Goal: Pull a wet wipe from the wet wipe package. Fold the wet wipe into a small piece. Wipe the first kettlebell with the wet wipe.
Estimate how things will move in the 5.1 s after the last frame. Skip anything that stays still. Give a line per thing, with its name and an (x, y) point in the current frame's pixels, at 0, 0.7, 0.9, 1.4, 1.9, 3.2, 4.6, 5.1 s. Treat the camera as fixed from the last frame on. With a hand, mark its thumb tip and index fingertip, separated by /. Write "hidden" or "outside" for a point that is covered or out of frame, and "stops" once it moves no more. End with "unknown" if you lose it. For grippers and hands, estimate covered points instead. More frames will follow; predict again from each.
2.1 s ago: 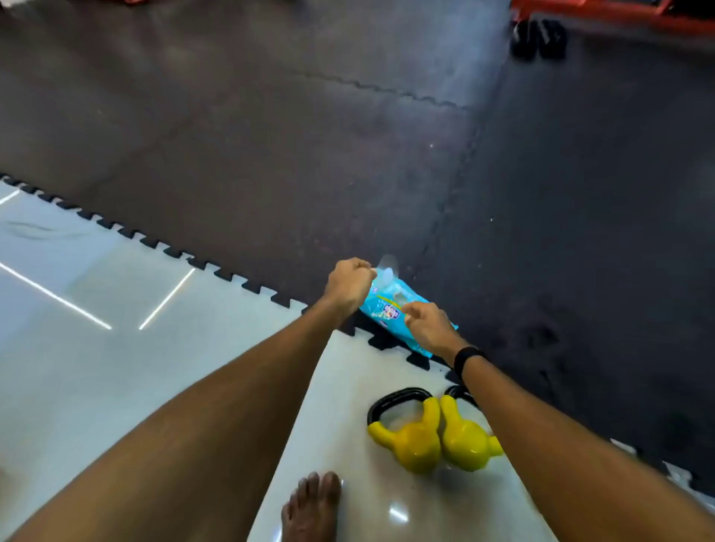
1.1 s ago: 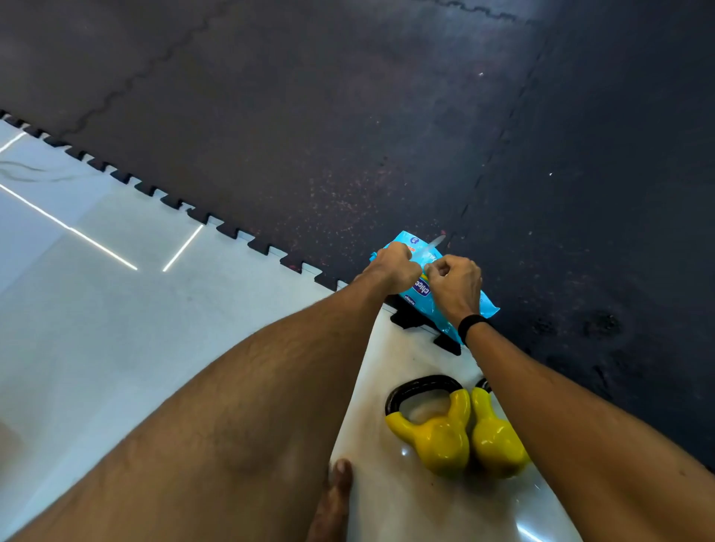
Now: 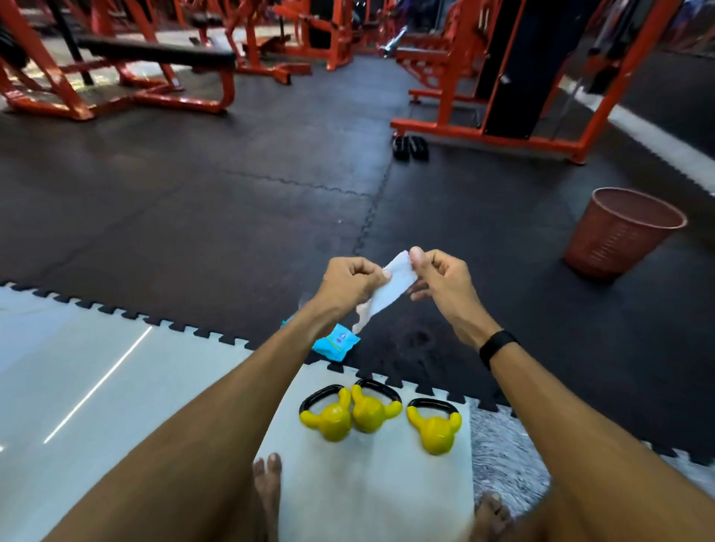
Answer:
white wet wipe: (388, 286) (401, 298) (401, 295) (408, 298) (420, 306) (408, 349) (363, 410) (367, 421)
yellow kettlebell with black handle: (330, 415) (330, 415) (330, 415) (330, 415) (330, 415) (330, 415) (331, 412) (330, 439)
left hand: (388, 276)/(385, 282) (416, 284)/(400, 260) (411, 275)/(397, 256) (397, 290)/(397, 259) (410, 291)/(409, 285) (405, 343)/(404, 316) (345, 449)/(344, 418) (333, 464)/(340, 443)
right hand: (411, 252)/(408, 271) (419, 280)/(430, 259) (418, 287)/(433, 258) (422, 295)/(427, 269) (431, 286)/(427, 293) (410, 344)/(412, 338) (371, 407)/(366, 405) (376, 417)/(371, 414)

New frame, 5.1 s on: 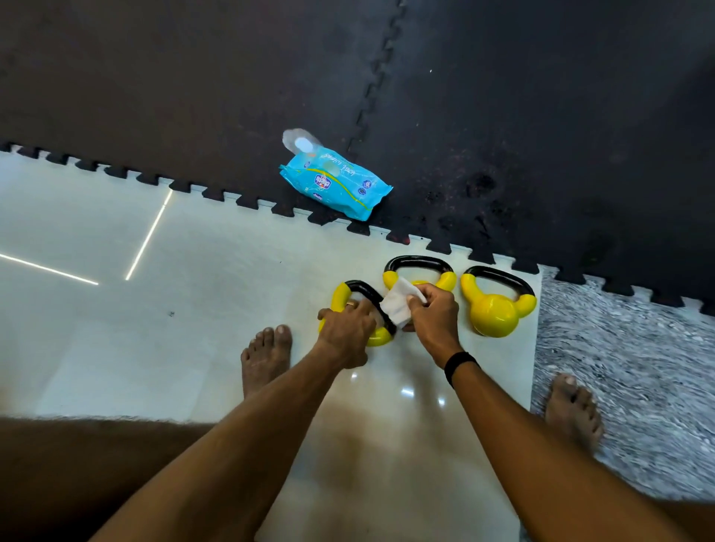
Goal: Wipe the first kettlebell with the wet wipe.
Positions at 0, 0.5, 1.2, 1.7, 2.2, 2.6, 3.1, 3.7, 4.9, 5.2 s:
white wet wipe: (400, 302) (359, 323) (373, 354) (376, 355) (376, 363) (375, 360) (383, 364) (384, 376) (360, 325) (367, 330)
yellow kettlebell with black handle: (353, 318) (343, 363) (346, 362) (347, 360) (346, 359) (345, 357) (346, 357) (346, 358) (340, 358) (340, 358)
left hand: (356, 351)/(365, 325) (334, 347)/(333, 345) (335, 337)/(332, 344) (333, 335)/(331, 343) (332, 336)/(330, 345) (333, 336)/(330, 344) (329, 336)/(328, 345) (326, 337)/(326, 346) (320, 345)/(323, 352) (320, 345)/(323, 352)
right hand: (412, 297)/(406, 293) (368, 339)/(364, 318) (375, 384)/(382, 347) (377, 377)/(389, 342) (372, 389)/(383, 356) (365, 382)/(383, 352) (372, 384)/(392, 356) (362, 399)/(391, 374) (363, 322)/(357, 330) (369, 334)/(364, 334)

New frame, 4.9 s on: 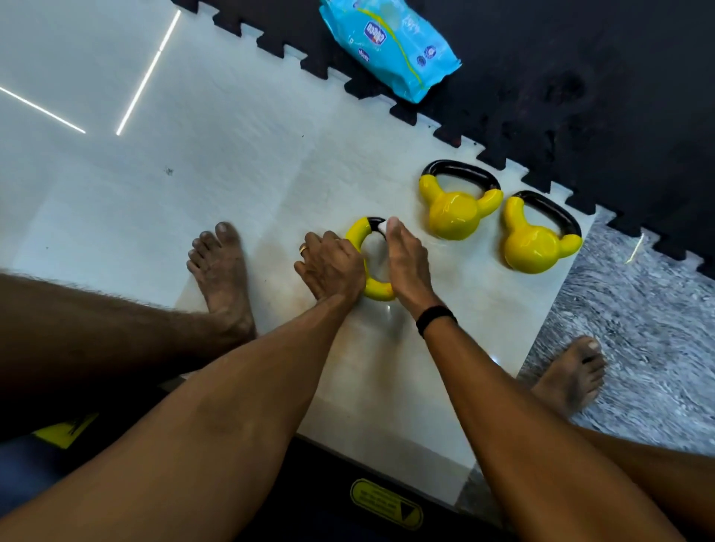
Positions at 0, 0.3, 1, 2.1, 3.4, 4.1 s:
white wet wipe: (385, 228) (392, 236) (380, 233) (384, 268) (409, 267) (389, 272)
right hand: (392, 225)/(380, 234) (396, 239)/(386, 240) (387, 189)/(370, 220) (430, 230)/(395, 260) (432, 234)/(393, 249) (399, 283)/(395, 282)

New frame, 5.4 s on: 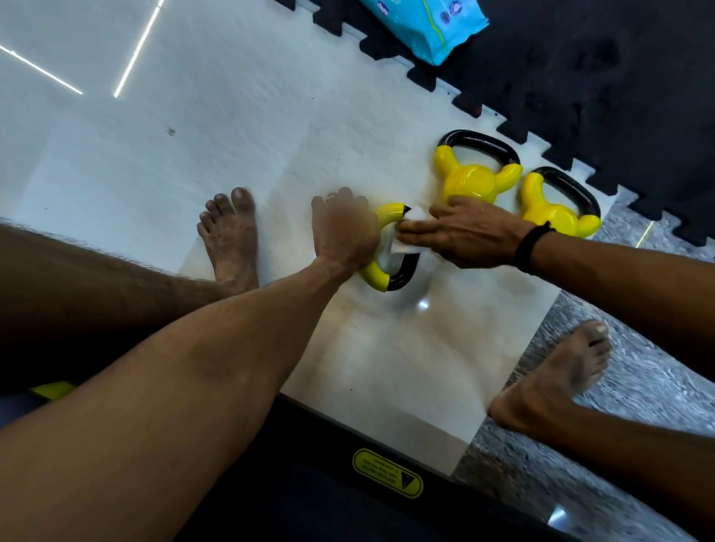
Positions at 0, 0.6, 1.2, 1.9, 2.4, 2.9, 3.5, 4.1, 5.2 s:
white wet wipe: (409, 231) (411, 245) (411, 270) (421, 261) (434, 237) (386, 314) (413, 341) (475, 283) (493, 213)
yellow kettlebell with black handle: (368, 240) (368, 240) (369, 239) (367, 237) (428, 234) (416, 286) (416, 294) (448, 236) (444, 227)
left hand: (365, 210)/(357, 222) (364, 209)/(356, 221) (358, 208)/(353, 220) (352, 205)/(352, 218) (391, 194)/(399, 210) (410, 264)/(385, 260) (442, 307)/(393, 268) (474, 221)/(423, 219) (475, 210)/(425, 207)
right hand: (441, 239)/(407, 228) (443, 276)/(410, 260) (387, 318)/(398, 268) (432, 241)/(420, 256) (429, 242)/(423, 256) (393, 335)/(389, 316) (353, 355)/(405, 317) (444, 332)/(467, 280) (491, 230)/(486, 233)

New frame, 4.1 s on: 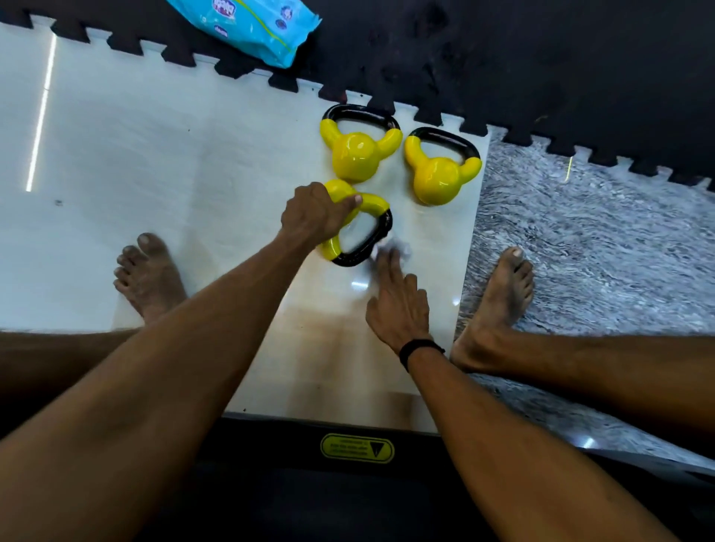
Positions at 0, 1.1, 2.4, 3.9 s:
white wet wipe: (391, 250) (384, 184) (369, 256) (371, 241)
left hand: (363, 195)/(325, 209) (361, 186)/(322, 197) (356, 185)/(321, 202) (335, 190)/(300, 213)
right hand: (380, 304)/(383, 251) (388, 199)/(385, 203) (362, 265)/(377, 248) (362, 260)/(364, 259)

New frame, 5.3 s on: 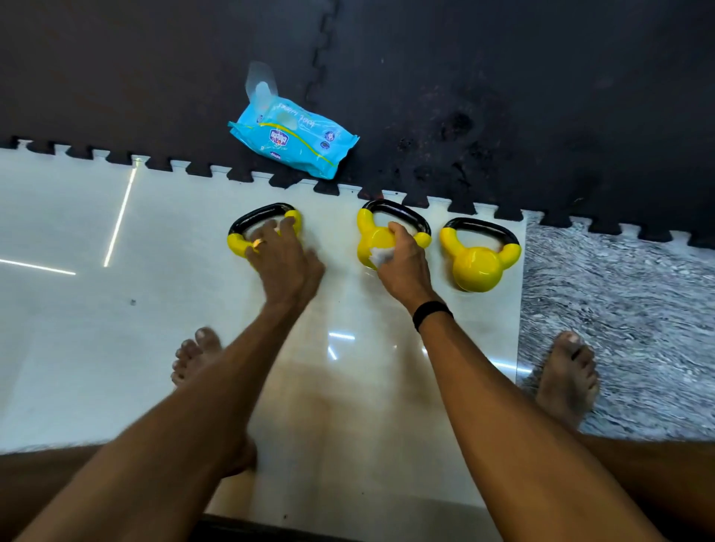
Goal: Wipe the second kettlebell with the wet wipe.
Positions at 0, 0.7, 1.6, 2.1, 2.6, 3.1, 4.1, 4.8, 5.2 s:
white wet wipe: (381, 257) hidden (371, 297) (365, 270) (368, 276) (353, 270) (386, 325) (382, 309) (368, 275)
yellow kettlebell with black handle: (387, 236) (360, 314) (349, 310) stops
left hand: (318, 253)/(302, 230) (366, 304)/(365, 285) (355, 285)/(332, 289) (352, 286)/(331, 294) stops
right hand: (375, 257)/(391, 225) (362, 336)/(360, 314) (374, 295)/(371, 292) (378, 282)/(372, 271) (369, 280)/(368, 269) (360, 278)/(356, 270) (379, 321)/(397, 331) (373, 303)/(394, 304) (365, 281)/(363, 267)

